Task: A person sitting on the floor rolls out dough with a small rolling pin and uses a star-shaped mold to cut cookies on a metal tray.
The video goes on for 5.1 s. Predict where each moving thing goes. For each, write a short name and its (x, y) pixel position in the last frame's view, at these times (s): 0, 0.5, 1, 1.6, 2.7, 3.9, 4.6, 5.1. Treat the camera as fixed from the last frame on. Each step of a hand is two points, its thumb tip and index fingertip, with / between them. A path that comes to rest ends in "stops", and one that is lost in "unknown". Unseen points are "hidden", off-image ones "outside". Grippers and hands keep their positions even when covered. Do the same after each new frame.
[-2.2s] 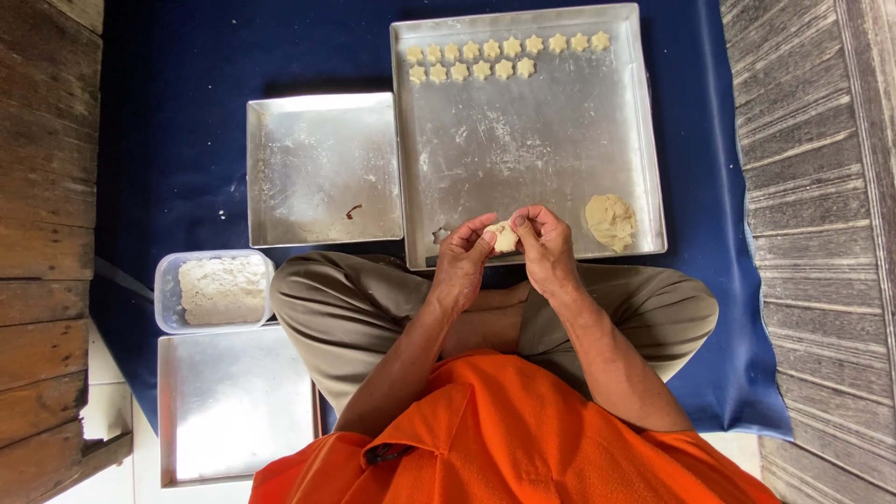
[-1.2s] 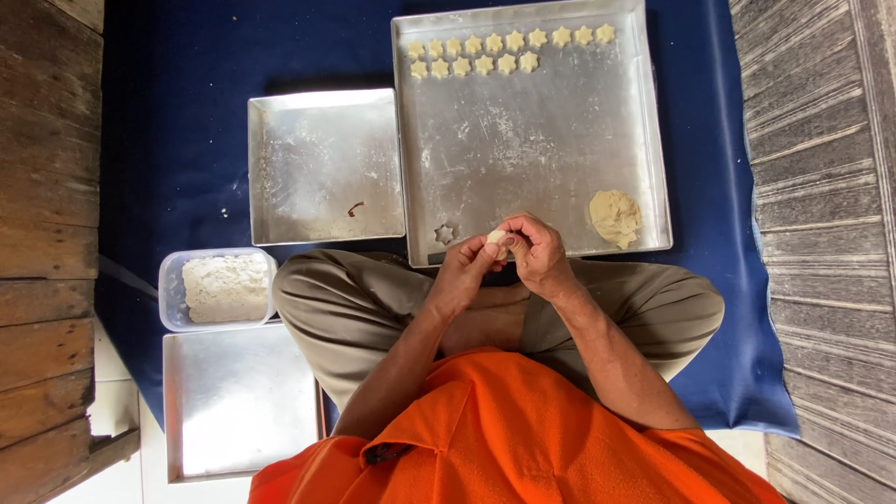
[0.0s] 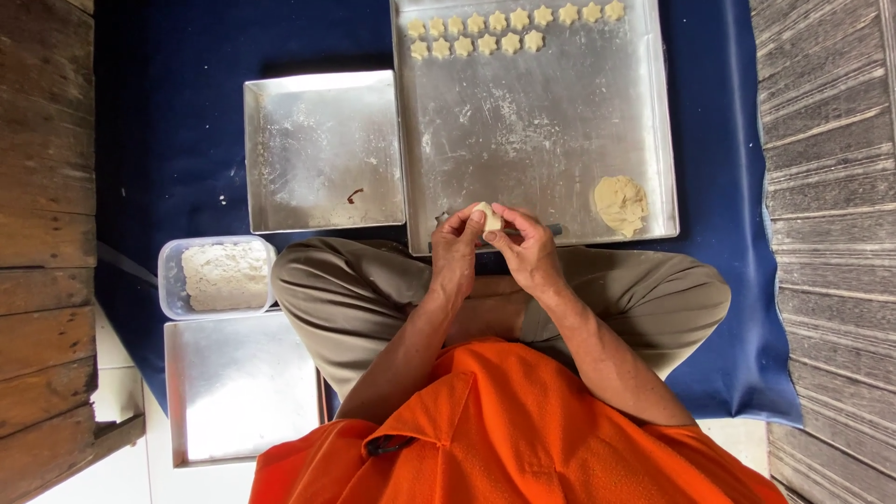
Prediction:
small piece of dough: (487, 217) (496, 217) (506, 228) (494, 234) (484, 249) (452, 266) (449, 246) (435, 238)
left hand: (480, 212)/(479, 203) (496, 223)/(499, 220) (503, 237)/(501, 199) (485, 221)/(490, 215) (473, 246)/(479, 225) (441, 262)/(451, 251) (434, 240)/(443, 237) (422, 233)/(430, 237)
right hand: (487, 233)/(494, 207) (508, 222)/(506, 209) (513, 218)/(514, 215) (499, 226)/(503, 209) (499, 244)/(491, 236) (462, 257)/(457, 249) (459, 249)/(461, 235) (442, 240)/(439, 231)

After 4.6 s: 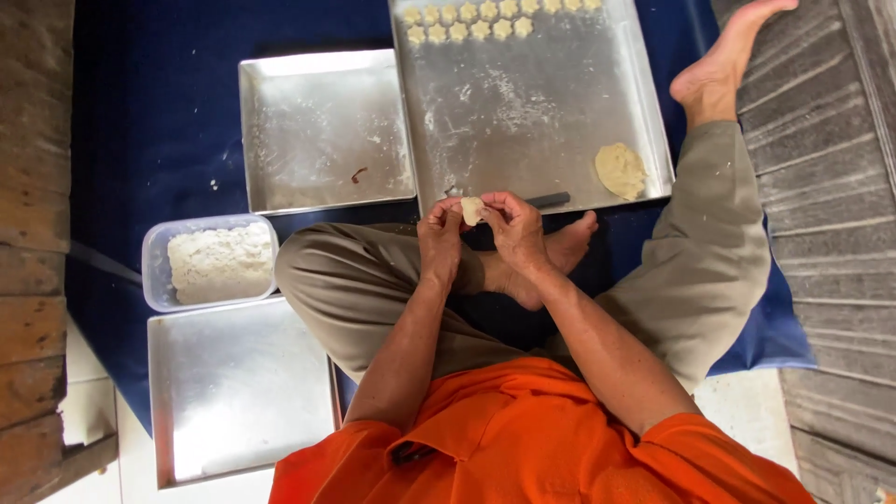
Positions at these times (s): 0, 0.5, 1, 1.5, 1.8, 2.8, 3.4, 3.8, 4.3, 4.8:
small piece of dough: (472, 210) (456, 211) (435, 200) (454, 196) (478, 194) stops
left hand: (456, 206)/(464, 202) (438, 203)/(446, 206) (424, 195)/(422, 194) (451, 182)/(448, 177) (468, 181)/(470, 181) (483, 176)/(480, 176) (467, 175)/(476, 177) (462, 175)/(470, 179) (469, 173)/(473, 169) (468, 179)/(467, 175)
right hand: (482, 211)/(484, 198) (464, 205)/(459, 197) (488, 215)/(484, 217) (485, 205)/(491, 180) (486, 191)/(489, 175) (491, 170)/(487, 159) (482, 188)/(483, 187) (479, 182)/(481, 162) (479, 179)/(480, 157) (485, 173)/(479, 170)

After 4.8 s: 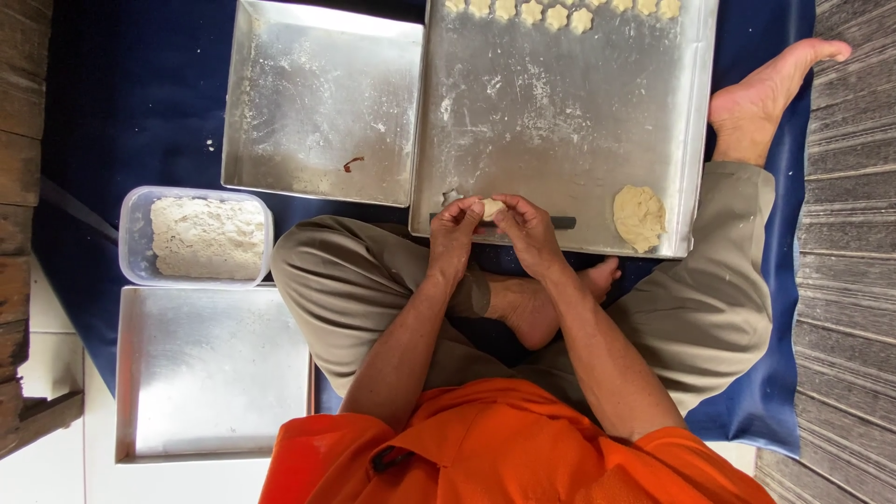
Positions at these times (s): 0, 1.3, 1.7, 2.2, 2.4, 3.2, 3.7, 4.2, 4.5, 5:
small piece of dough: (491, 209) (488, 173) stops
thin dark gray rolling pin: (503, 221) (486, 222) (495, 218) (511, 201) (510, 187) (501, 181) (502, 175) (500, 180) stops
left hand: (479, 204)/(479, 197) (485, 165)/(487, 156) (467, 181)/(476, 171) (463, 187)/(459, 186) (475, 180)/(470, 165) (495, 180)/(477, 129) (496, 181)/(485, 120) (491, 160)/(482, 128) (483, 158)/(480, 134) (482, 167)/(489, 144)
right hand: (499, 209)/(493, 200) (507, 233)/(507, 220) (523, 232)/(521, 219) (538, 212)/(530, 196) (534, 197)/(525, 180) (529, 150)/(530, 135) (532, 126)/(534, 103) (526, 136)/(535, 114) (524, 142)/(536, 121) (522, 154)/(533, 131)

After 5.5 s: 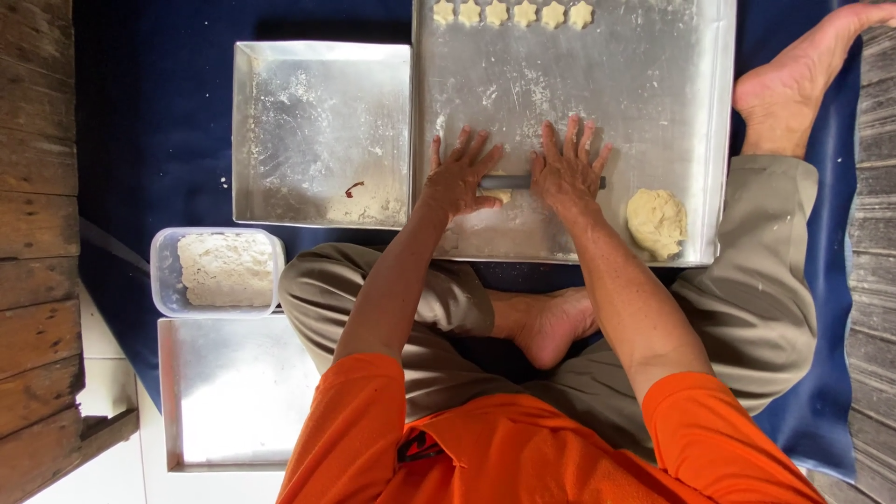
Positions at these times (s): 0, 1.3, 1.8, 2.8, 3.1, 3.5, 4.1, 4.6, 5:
thin dark gray rolling pin: (521, 182) (516, 212) (515, 217) (517, 193) (520, 197) (516, 178) (516, 164) (517, 180) (521, 204)
left hand: (499, 201)/(500, 149) (485, 207)/(478, 178) (483, 216)/(474, 187) (506, 194)/(492, 148) (505, 211)/(492, 152) (493, 161)/(491, 124) (476, 119)/(472, 86) (480, 157)/(475, 129) (482, 191)/(474, 164)
right hand: (536, 152)/(551, 123) (530, 207)/(548, 181) (530, 211)/(546, 185) (532, 165)/(550, 136) (533, 174)/(554, 145) (532, 135)/(556, 105) (541, 105)/(551, 79) (535, 143)/(551, 114) (534, 179)/(554, 153)

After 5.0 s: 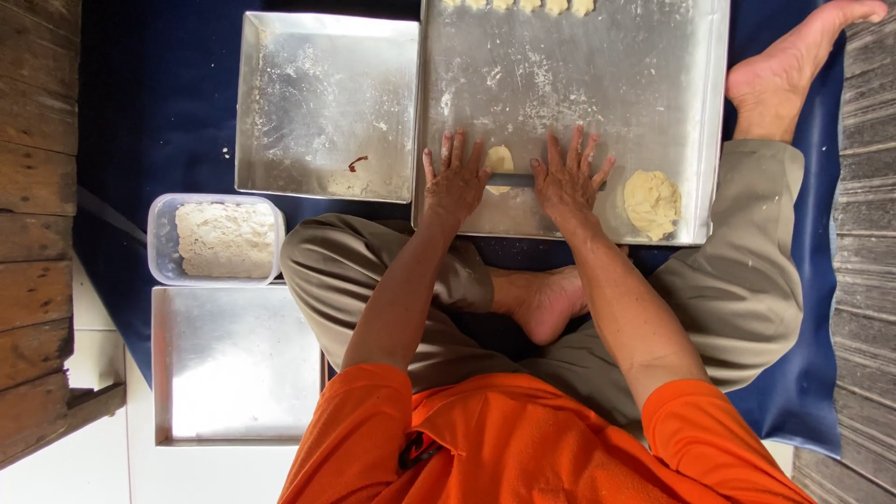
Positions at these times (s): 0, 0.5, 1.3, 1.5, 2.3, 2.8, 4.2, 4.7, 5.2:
small piece of dough: (498, 168) (498, 168) (498, 168) (498, 168) (498, 168) (498, 168) (481, 211) (498, 218) (488, 207)
thin dark gray rolling pin: (522, 181) (526, 198) (522, 115) (520, 108) (521, 135) (522, 173) (523, 217) stops
left hand: (485, 167)/(477, 142) (490, 192)/(478, 163) (488, 90)/(482, 58) (496, 96)/(488, 63) (490, 117)/(476, 90) (487, 180)/(473, 147) (485, 195)/(484, 187) (503, 205)/(501, 195) (503, 200)/(500, 188)
right hand: (536, 156)/(554, 133) (535, 185)/(550, 158) (537, 82)/(550, 55) (537, 72)/(551, 44) (519, 136)/(534, 111) (518, 202)/(535, 167) (490, 234)/(484, 225) (517, 207)/(525, 197) (515, 197)/(518, 188)

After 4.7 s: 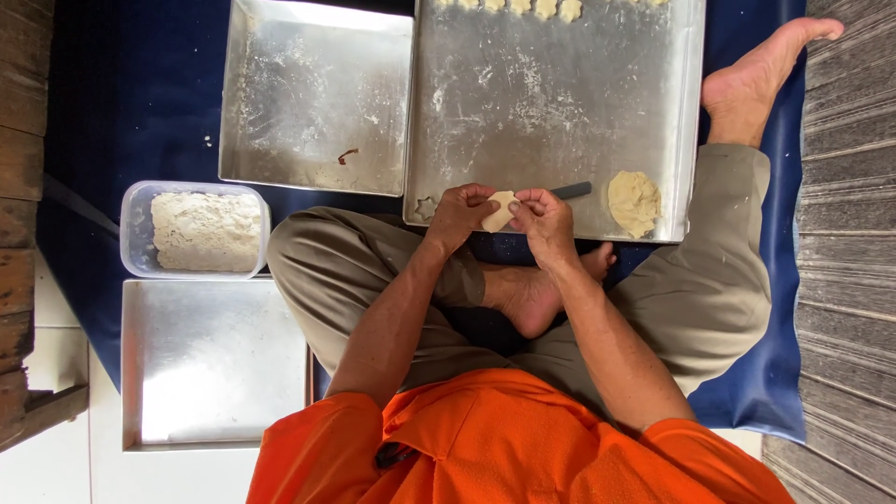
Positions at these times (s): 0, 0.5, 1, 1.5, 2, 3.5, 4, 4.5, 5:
small piece of dough: (500, 210) (495, 196) (490, 172) (516, 177) stops
tiny pinch of dough: hidden hidden hidden hidden (653, 238) (582, 222) (540, 222) (520, 204) hidden
left hand: (497, 203)/(494, 194) (496, 199)/(493, 187) (477, 188)/(477, 166) (483, 194)/(484, 181) (475, 193)/(474, 184) (572, 226)/(582, 211) (534, 224)/(539, 220) (520, 203)/(519, 200) (487, 162)/(491, 157)
right hand: (511, 205)/(518, 195) (509, 195)/(511, 187) (535, 188)/(531, 176) (659, 239)/(672, 226) (656, 240)/(648, 231) (594, 230)/(592, 218) (548, 228)/(551, 209) (527, 204)/(526, 197) (509, 169)/(507, 167)

